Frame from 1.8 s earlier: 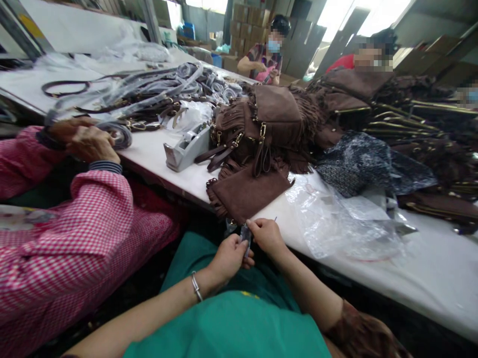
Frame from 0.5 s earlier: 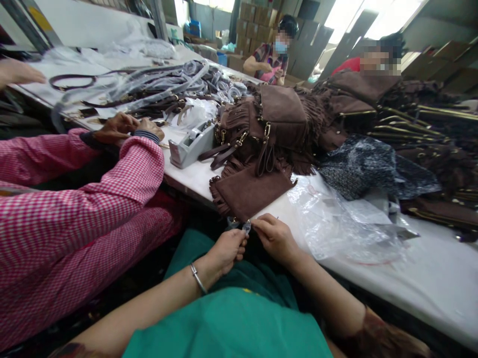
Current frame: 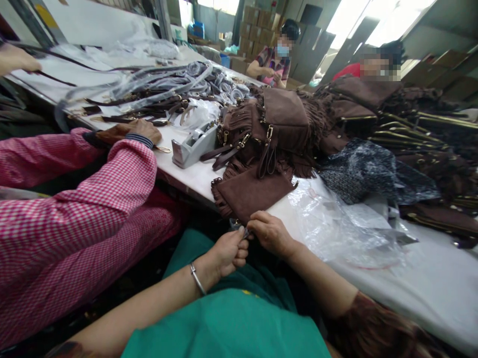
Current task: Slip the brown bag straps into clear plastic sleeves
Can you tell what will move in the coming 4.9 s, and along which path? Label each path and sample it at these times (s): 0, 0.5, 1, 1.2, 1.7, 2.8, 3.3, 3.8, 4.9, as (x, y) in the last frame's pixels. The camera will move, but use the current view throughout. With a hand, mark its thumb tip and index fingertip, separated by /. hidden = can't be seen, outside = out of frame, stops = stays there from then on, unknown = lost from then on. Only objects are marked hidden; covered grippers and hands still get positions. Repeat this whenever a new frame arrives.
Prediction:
right hand: (253, 228)/(248, 230) (255, 235)/(246, 232) (252, 234)/(248, 236) (252, 234)/(248, 235) (254, 235)/(247, 234) (426, 232)/(418, 234) (411, 230)/(412, 233) (412, 247)/(411, 249) (249, 232)/(253, 242)

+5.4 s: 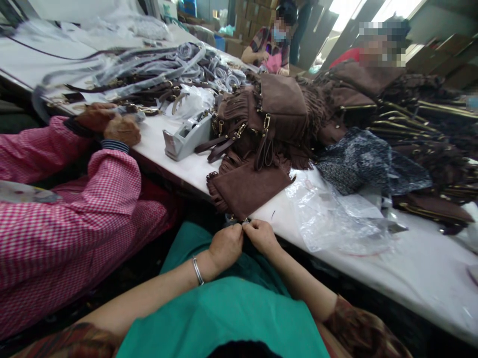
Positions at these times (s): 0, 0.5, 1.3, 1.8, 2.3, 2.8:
left hand: (241, 232)/(242, 239) (244, 229)/(244, 236) (245, 238)/(246, 244) (249, 234)/(245, 241) (245, 236)/(246, 246) (248, 240)/(250, 244)
right hand: (245, 224)/(250, 235) (247, 231)/(243, 233) (242, 235)/(244, 237) (250, 232)/(244, 234) (241, 229)/(243, 237) (250, 237)/(246, 239)

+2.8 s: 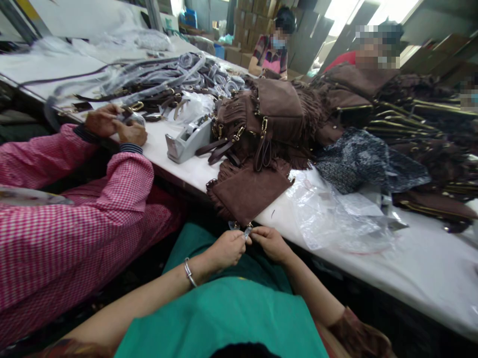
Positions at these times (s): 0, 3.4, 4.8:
brown fringed bag with wrist strap: (249, 191) (301, 94) (301, 94)
brown fringed bag with wrist strap: (280, 104) (295, 119) (278, 168)
left hand: (248, 238)/(251, 242) (278, 110)/(277, 121) (265, 236)/(262, 238)
right hand: (250, 235)/(247, 238) (264, 226)/(260, 225) (259, 253)/(253, 250)

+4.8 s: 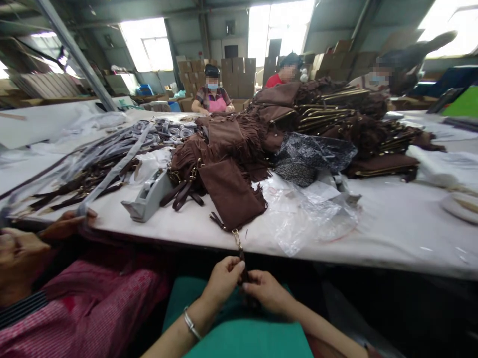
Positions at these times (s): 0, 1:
right hand: (241, 285)/(238, 283) (330, 237)/(326, 234)

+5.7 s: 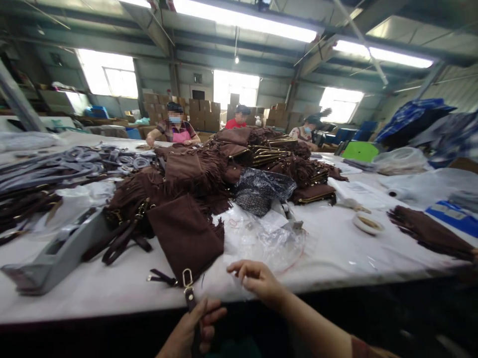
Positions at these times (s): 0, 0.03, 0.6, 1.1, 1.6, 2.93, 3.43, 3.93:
clear plastic sleeve: (238, 281) (234, 299) (215, 347) (219, 349) (212, 331) outside (218, 350) (219, 334)
left hand: (208, 297)/(217, 305) (209, 296)/(219, 305) (218, 321)/(210, 335) (211, 323)/(208, 334) (212, 321)/(206, 336) (208, 316)/(201, 329) (209, 317)/(201, 332) (208, 318)/(199, 333)
right hand: (246, 285)/(243, 286) (240, 301)/(237, 302) (231, 333)/(232, 339) (221, 316)/(227, 328) (218, 331)/(223, 344) outside outside/(216, 341) outside

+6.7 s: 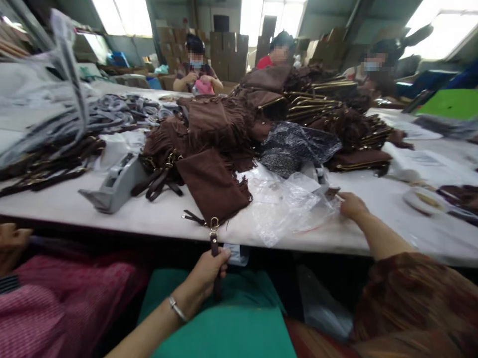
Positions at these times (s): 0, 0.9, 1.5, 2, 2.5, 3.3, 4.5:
brown fringed bag with wrist strap: (214, 185) (210, 186) (212, 185) (209, 186) (211, 186) (214, 190) (216, 198)
clear plastic sleeve: (235, 255) (233, 262) (239, 270) (235, 277) (234, 275) (243, 285) (237, 279)
left hand: (232, 250)/(225, 256) (234, 267)/(228, 273) (219, 293)/(217, 297) (226, 254)/(228, 257) (229, 262)/(231, 262) (234, 247)/(230, 256) (224, 247)/(227, 251)
right hand: (339, 194)/(337, 196) (233, 254)/(233, 261) (239, 267)/(241, 273) (236, 278)/(235, 283) (234, 278)/(232, 279) (235, 258)/(240, 267) (225, 239)/(230, 251)

